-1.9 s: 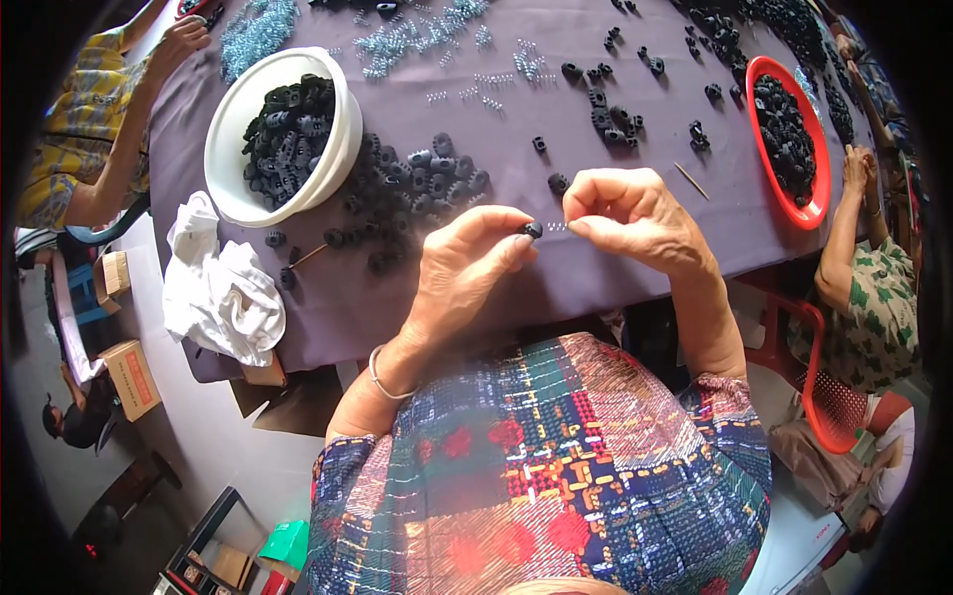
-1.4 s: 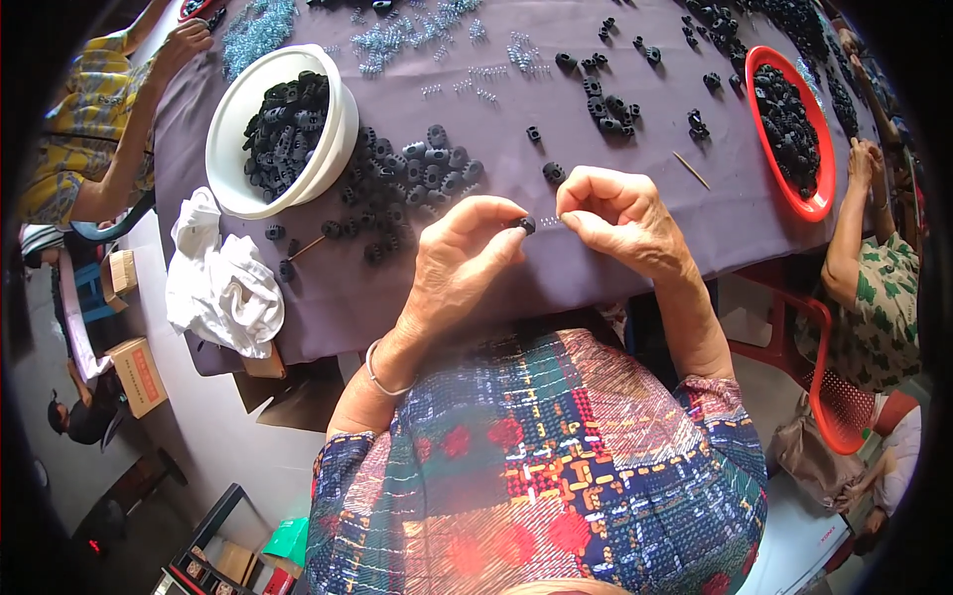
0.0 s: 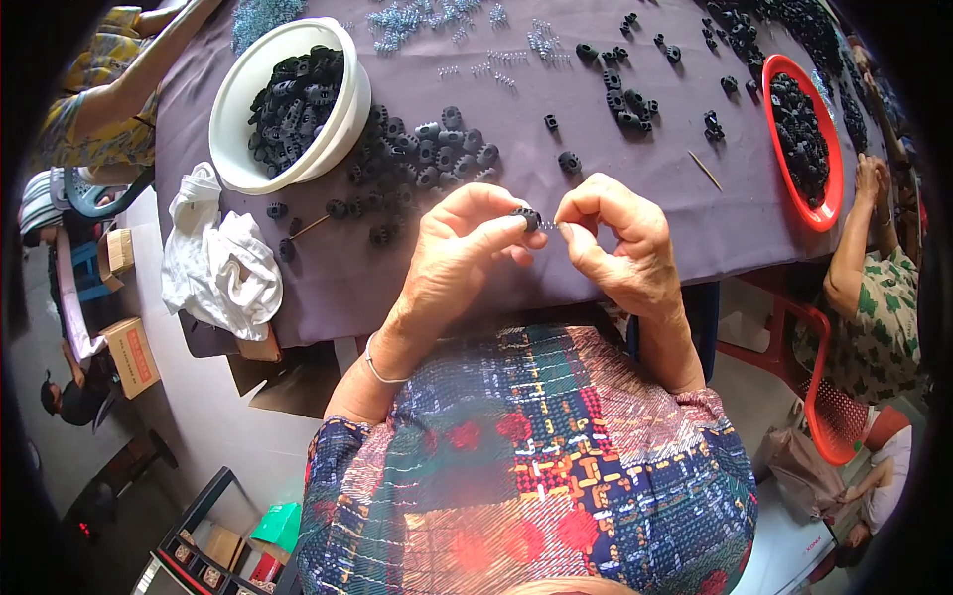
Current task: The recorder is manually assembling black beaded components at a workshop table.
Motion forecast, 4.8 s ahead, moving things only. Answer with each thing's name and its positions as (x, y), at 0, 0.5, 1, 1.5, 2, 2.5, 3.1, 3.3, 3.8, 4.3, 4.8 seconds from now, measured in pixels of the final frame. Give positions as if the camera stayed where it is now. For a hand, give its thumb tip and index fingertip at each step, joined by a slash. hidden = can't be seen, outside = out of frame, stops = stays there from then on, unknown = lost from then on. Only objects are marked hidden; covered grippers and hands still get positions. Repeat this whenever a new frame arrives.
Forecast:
black oval plastic housing: (527, 219) (529, 220) (541, 247) (543, 256) (525, 230) (528, 229) (531, 227) (532, 226) (537, 232) (537, 234) (534, 225)
small black plastic plunger: (551, 122) (551, 122) (551, 122) (551, 122) (554, 121) (556, 119) (564, 186) (555, 214) (553, 223) (551, 231) (546, 225)
left hand: (517, 221)/(515, 207) (515, 220)/(518, 209) (525, 243)/(533, 229) (533, 261)/(544, 252) (515, 230)/(524, 230) unknown
right hand: (568, 228)/(567, 219) (554, 227)/(553, 209) (548, 263)/(549, 229) (555, 267)/(545, 237) (557, 127)/(566, 107) (560, 129)/(555, 107) (565, 192)/(565, 180) (564, 217)/(556, 207) unknown

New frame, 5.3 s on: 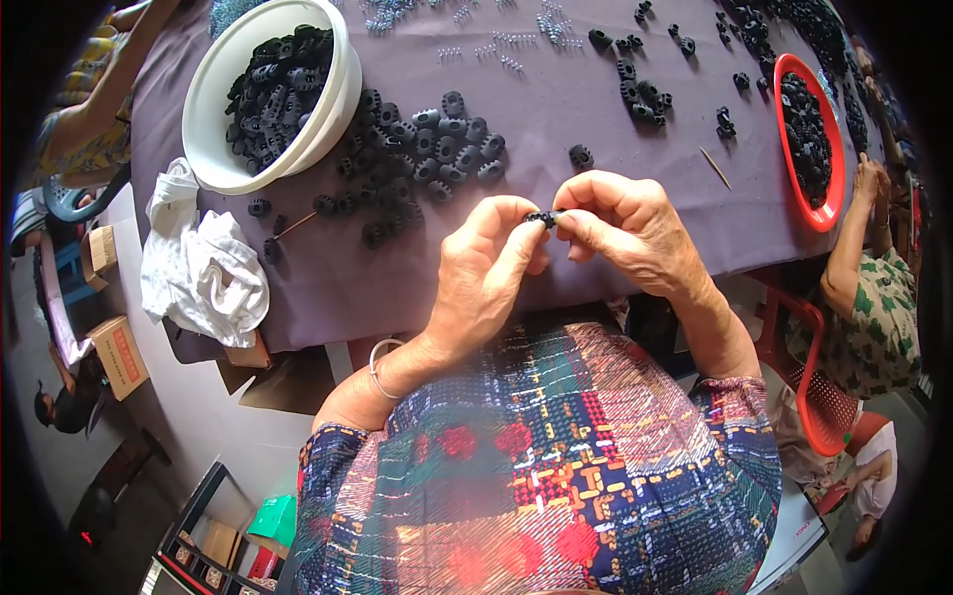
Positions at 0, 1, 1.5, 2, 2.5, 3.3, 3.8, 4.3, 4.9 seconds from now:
left hand: (537, 226)/(537, 218) (527, 214)/(533, 204) (534, 225)/(543, 219) (532, 221)/(542, 216) (538, 229)/(543, 225) (536, 234)/(539, 233) (532, 232)/(538, 237) (528, 239)/(533, 231) (518, 235)/(519, 231)
right hand: (565, 217)/(559, 216) (548, 203)/(543, 208) (552, 214)/(548, 205) (539, 243)/(558, 189) (542, 244)/(555, 190) (528, 243)/(556, 214) (530, 245)/(552, 223) (520, 251)/(556, 225) (618, 128)/(640, 82)

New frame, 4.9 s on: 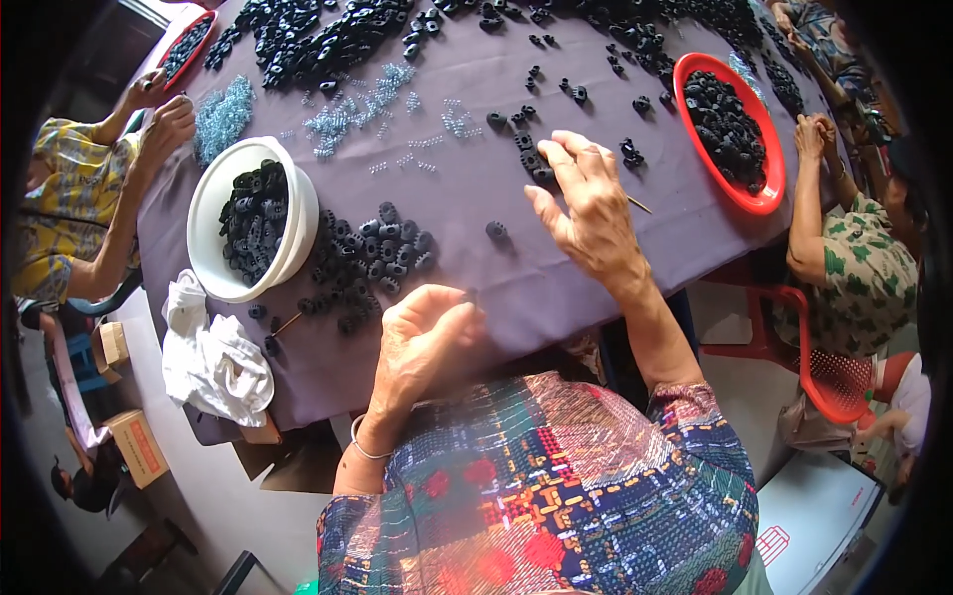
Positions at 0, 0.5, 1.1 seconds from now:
black oval plastic housing: (471, 296) (475, 301) (377, 285)
small cluster of black plastic parts: (538, 164) (494, 216) (488, 211)
left hand: (465, 308)/(466, 304) (471, 313)/(470, 302) (379, 297)/(369, 275)
right hand: (531, 195)/(539, 149) (506, 245)/(490, 203) (531, 217)/(525, 195)

